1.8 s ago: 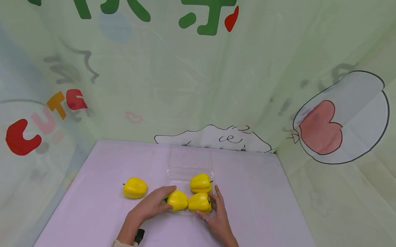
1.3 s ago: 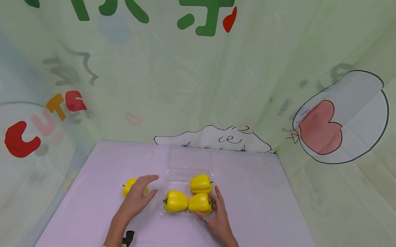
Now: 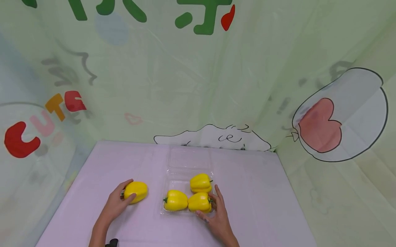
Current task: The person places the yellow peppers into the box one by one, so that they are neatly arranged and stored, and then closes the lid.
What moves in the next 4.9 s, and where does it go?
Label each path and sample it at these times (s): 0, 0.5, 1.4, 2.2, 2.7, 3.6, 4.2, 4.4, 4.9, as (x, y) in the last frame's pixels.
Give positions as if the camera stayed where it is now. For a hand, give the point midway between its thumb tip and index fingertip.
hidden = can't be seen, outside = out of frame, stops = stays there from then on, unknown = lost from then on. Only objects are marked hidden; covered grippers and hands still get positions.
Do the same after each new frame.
yellow bell pepper: (136, 191) (138, 192) (148, 184) (168, 181) (172, 179) (177, 178) stops
left hand: (144, 185) (146, 186) (157, 181) (176, 177) (180, 175) (185, 175) stops

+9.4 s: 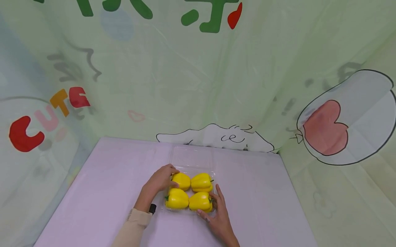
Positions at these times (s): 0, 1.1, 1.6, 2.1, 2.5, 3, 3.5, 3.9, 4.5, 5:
left hand: (189, 179) (181, 173) (170, 163) (176, 162) stops

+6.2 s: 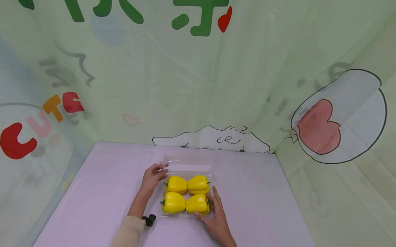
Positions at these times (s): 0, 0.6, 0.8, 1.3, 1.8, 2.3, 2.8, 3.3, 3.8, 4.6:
left hand: (175, 170) (169, 182) (168, 187) (170, 197) (172, 200) stops
right hand: (208, 201) (210, 200) (209, 200) (208, 204) (208, 204) (209, 204) (212, 204) (222, 207) (222, 212) (223, 213)

